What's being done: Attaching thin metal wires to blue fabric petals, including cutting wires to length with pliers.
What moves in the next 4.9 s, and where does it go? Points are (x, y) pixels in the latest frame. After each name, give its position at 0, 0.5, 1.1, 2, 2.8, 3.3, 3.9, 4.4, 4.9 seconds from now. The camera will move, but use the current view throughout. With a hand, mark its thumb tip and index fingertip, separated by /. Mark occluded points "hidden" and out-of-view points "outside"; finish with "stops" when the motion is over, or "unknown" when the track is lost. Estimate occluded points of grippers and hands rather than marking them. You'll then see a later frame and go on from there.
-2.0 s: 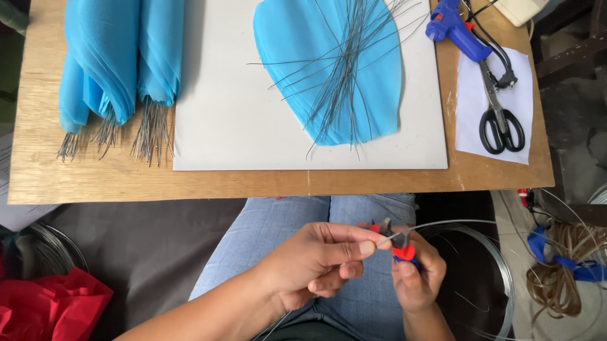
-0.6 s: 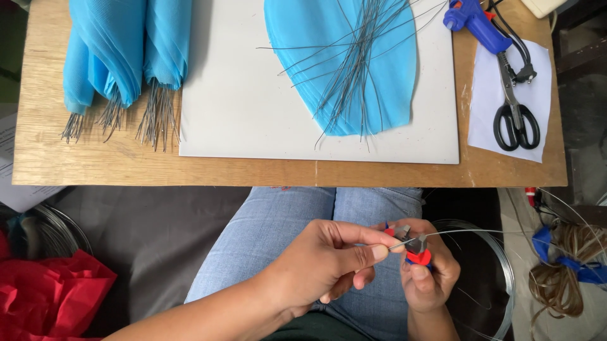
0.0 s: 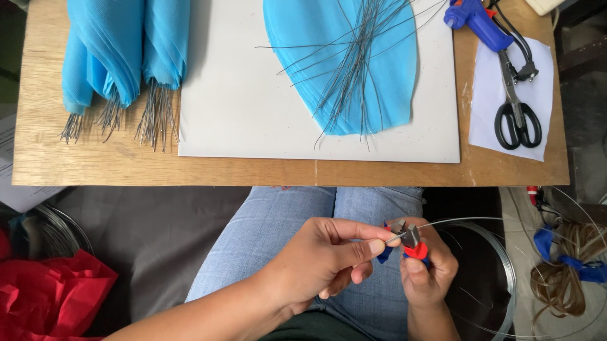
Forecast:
red and blue pliers: (408, 246) (403, 242) (402, 241) (404, 255) (387, 239) (376, 216) (379, 235) (384, 243) (375, 251)
pair of thin wire lengths: (391, 241) (389, 235) (388, 235) (396, 253) (381, 234) hidden hidden hidden hidden
left hand: (382, 243)/(397, 241) (379, 239)/(394, 238) (379, 239)/(394, 238) (384, 255)/(400, 253) (370, 237)/(386, 234) (360, 210)/(363, 221) (373, 227)/(376, 236) (378, 244)/(384, 251) (365, 250)/(367, 262)
right hand: (413, 260)/(395, 243) (406, 257)/(396, 265) (408, 259)/(398, 227) (384, 259)/(365, 240) (359, 236)/(364, 226) (351, 217)/(356, 221) (349, 232)/(362, 244) (357, 240)/(365, 249) (355, 272)/(348, 256)

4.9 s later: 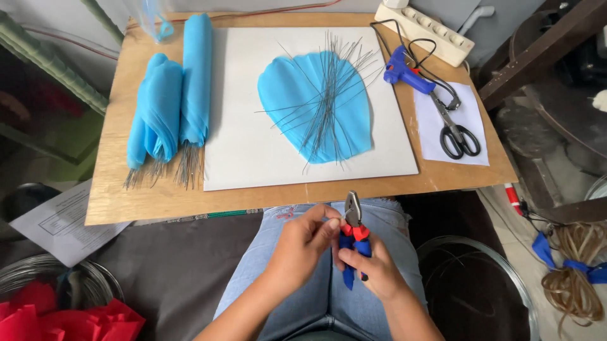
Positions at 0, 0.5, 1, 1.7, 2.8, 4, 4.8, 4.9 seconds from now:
red and blue pliers: (354, 234) (438, 170) (447, 140) stops
pair of thin wire lengths: hidden (318, 208) (286, 201) (303, 106) (235, 102) (229, 116) stops
bundle of thin metal wires: (327, 101) (327, 101) (327, 101) (327, 101) (327, 101) (358, 98) (319, 134) (320, 137)
left hand: (337, 220)/(342, 231) (317, 209)/(323, 218) (286, 132)/(293, 135) (276, 26)/(281, 30) (229, 99)/(226, 89) (284, 117)/(285, 93) (295, 77)/(326, 68) (282, 90)/(327, 75)
right hand: (341, 251)/(336, 244) (427, 175)/(449, 155) (428, 140)/(459, 121) (312, 126)/(312, 132) (316, 77)/(352, 84) (348, 88)/(351, 95) (325, 168)/(318, 181) (325, 178)/(318, 194)

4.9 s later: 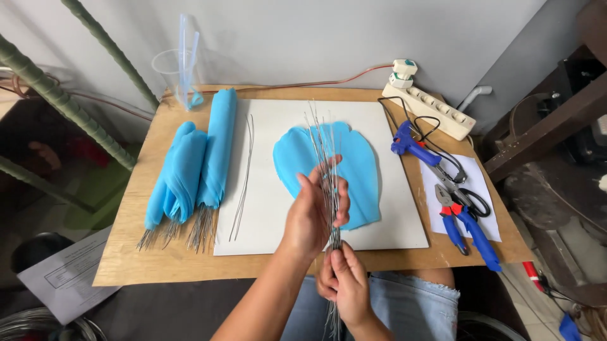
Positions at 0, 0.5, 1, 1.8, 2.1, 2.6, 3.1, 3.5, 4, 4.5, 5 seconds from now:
bundle of thin metal wires: (332, 213) (331, 230) (327, 216) (316, 182) (335, 190) (348, 196) (343, 197) (344, 198) (335, 196) (275, 182) (301, 196)
left hand: (300, 174)/(341, 159) (338, 182)/(327, 221) (338, 167)/(324, 200) (333, 213)/(342, 204) (338, 234)/(346, 238) (336, 242)/(339, 259) (333, 241)/(339, 248) (336, 241)/(342, 247) (335, 237)/(337, 246) (287, 228)/(291, 234) (297, 237)/(305, 246)
right hand: (335, 253)/(328, 268) (327, 268)/(327, 290) (323, 271)/(326, 298) (336, 268)/(327, 284) (342, 268)/(319, 260) (338, 230)/(342, 235) (342, 232)/(343, 239) (341, 232)/(344, 240) (340, 232)/(342, 239) (390, 219)/(388, 221) (351, 169)/(361, 164)

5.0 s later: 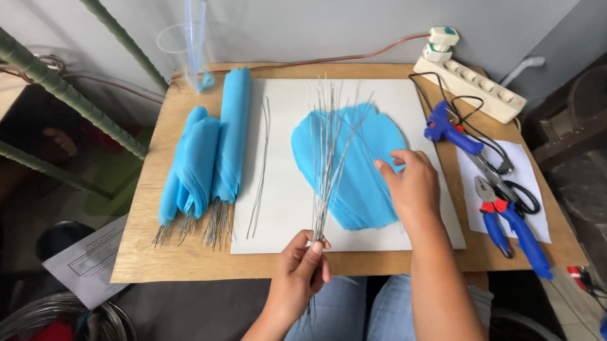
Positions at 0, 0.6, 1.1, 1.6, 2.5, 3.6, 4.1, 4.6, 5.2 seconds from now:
bundle of thin metal wires: (323, 194) (325, 193) (330, 194) (315, 195) (316, 194) (319, 196) (299, 191) (330, 189) (330, 189)
left hand: (320, 241)/(328, 251) (323, 232)/(334, 235) (328, 230)/(336, 240) (316, 234)/(325, 242) (314, 236)/(313, 235) (322, 238)/(322, 239) (303, 229)/(306, 234) (328, 228)/(327, 232) (331, 227)/(332, 234)
right hand: (380, 161)/(391, 156) (336, 217)/(339, 226) (338, 217)/(343, 225) (382, 165)/(384, 169) (364, 174)/(369, 170) (326, 233)/(328, 236) (402, 177)/(402, 179) (333, 219)/(337, 216) (338, 218)/(338, 221)

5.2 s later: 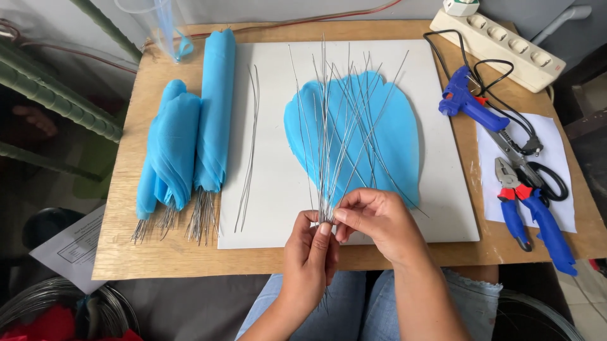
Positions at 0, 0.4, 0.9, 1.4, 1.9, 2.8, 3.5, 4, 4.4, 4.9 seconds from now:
bundle of thin metal wires: (325, 180) (316, 183) (324, 181) (285, 180) (313, 184) (294, 183) (308, 186) (325, 185) (273, 174) (303, 183)
left hand: (326, 224)/(328, 231) (319, 224)/(317, 230) (326, 226)/(331, 234) (294, 223)/(294, 228) (315, 232)/(317, 235) (298, 223)/(302, 223) (309, 227)/(313, 234) (325, 225)/(325, 232) (277, 210)/(283, 214) (301, 221)/(305, 230)
right hand: (334, 214)/(335, 217) (379, 174)/(378, 178) (334, 208)/(332, 207) (369, 172)/(370, 173) (318, 213)/(321, 212) (343, 205)/(342, 208) (398, 161)/(407, 150) (353, 193)/(355, 197) (389, 135)/(389, 141) (345, 176)/(344, 176)

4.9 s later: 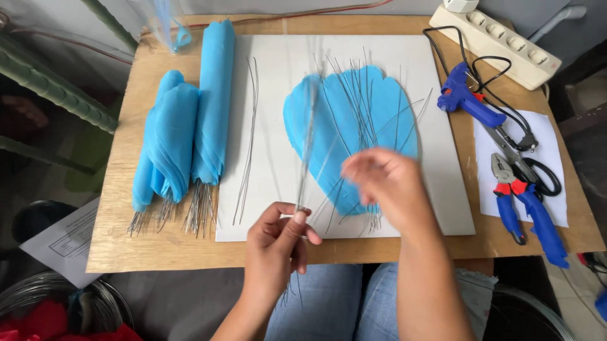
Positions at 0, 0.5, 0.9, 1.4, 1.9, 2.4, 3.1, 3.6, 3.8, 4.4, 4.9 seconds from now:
bundle of thin metal wires: (303, 175) (318, 177) (298, 171) (326, 172) (308, 174) (321, 175) (324, 180) (326, 179) (322, 181) (321, 180) (337, 183)
left hand: (302, 213)/(305, 222) (317, 214)/(318, 223) (294, 210)/(305, 208) (318, 214)/(329, 218) (307, 210)/(318, 208) (315, 213)/(330, 213) (320, 216)/(331, 222) (320, 215)/(330, 215) (317, 211)/(327, 212) (312, 211)/(321, 213) (326, 217)/(335, 219)
right hand: (346, 168)/(345, 169) (328, 198)/(332, 204) (403, 145)/(404, 149) (320, 196)/(324, 201) (340, 183)/(340, 181) (372, 150)/(395, 128) (323, 204)/(325, 210) (325, 202)/(329, 207) (328, 198)/(330, 205) (393, 148)/(389, 149) (333, 198)/(337, 205)

